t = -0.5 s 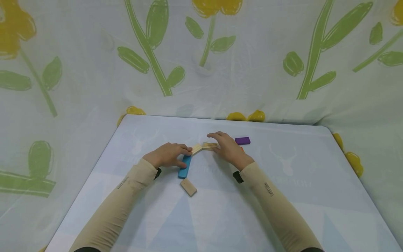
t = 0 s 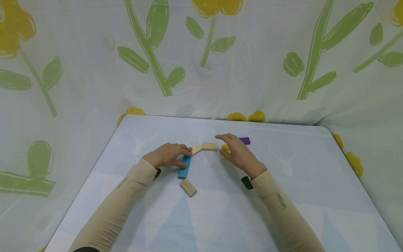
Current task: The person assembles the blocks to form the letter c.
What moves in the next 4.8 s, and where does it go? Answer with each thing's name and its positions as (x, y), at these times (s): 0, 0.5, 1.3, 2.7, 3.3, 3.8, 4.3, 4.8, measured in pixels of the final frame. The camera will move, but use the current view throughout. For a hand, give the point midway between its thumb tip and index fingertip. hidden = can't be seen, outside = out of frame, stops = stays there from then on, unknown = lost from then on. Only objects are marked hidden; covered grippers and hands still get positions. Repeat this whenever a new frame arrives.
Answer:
pale yellow block: hidden (226, 154) (224, 155) (227, 162) (227, 156) (222, 153) (217, 159) (215, 169)
right hand: (216, 145) (224, 153) (224, 157) (223, 165) (225, 157) (219, 156) (212, 162) (211, 172)

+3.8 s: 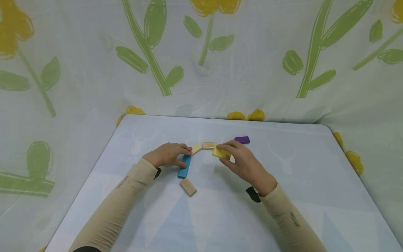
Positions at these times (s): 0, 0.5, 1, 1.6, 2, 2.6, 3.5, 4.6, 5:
pale yellow block: (221, 153) (216, 158) (214, 168) (211, 180) (209, 188) (207, 192) (205, 195) stops
right hand: (218, 155) (211, 161) (210, 171) (207, 183) (204, 191) (203, 195) (200, 198) (208, 177) (216, 162)

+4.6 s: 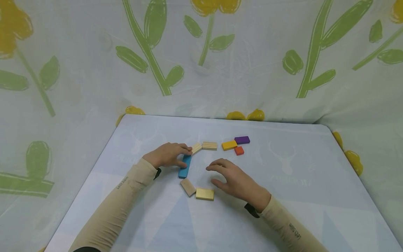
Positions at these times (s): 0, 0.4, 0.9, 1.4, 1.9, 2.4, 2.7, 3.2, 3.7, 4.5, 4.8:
right hand: (208, 177) (216, 162) (224, 153) (226, 146) (225, 146) (224, 148) (224, 147) (224, 145) (221, 145) (221, 149) (221, 149)

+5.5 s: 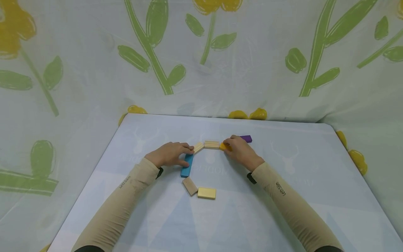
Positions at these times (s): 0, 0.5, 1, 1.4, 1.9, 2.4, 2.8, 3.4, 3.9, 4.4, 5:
purple block: (246, 139) (246, 139) (246, 139) (246, 139) (246, 139) (246, 139) (246, 139) (244, 140) (245, 140) (248, 141) (256, 139)
right hand: (223, 149) (223, 149) (223, 150) (223, 150) (228, 142) (238, 135) (244, 136) (242, 140) (242, 141) (246, 141) (253, 139)

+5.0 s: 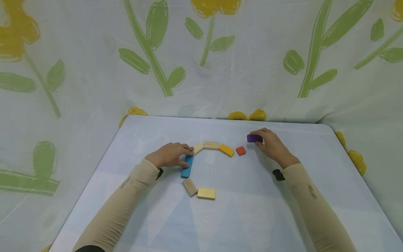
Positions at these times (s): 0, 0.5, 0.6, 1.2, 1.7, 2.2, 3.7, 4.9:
purple block: (254, 139) (250, 143) (248, 144) (239, 152) (233, 171) (228, 184) (223, 191) (222, 193)
right hand: (253, 140) (248, 145) (247, 145) (238, 155) (232, 173) (227, 186) (224, 191) (223, 193)

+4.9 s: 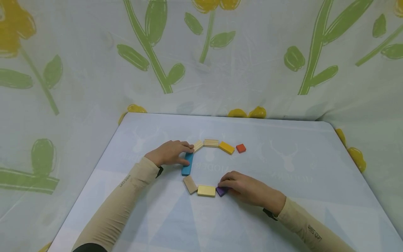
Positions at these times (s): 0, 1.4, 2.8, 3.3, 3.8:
right hand: (223, 191) (243, 150) (240, 152) (241, 154) (244, 153)

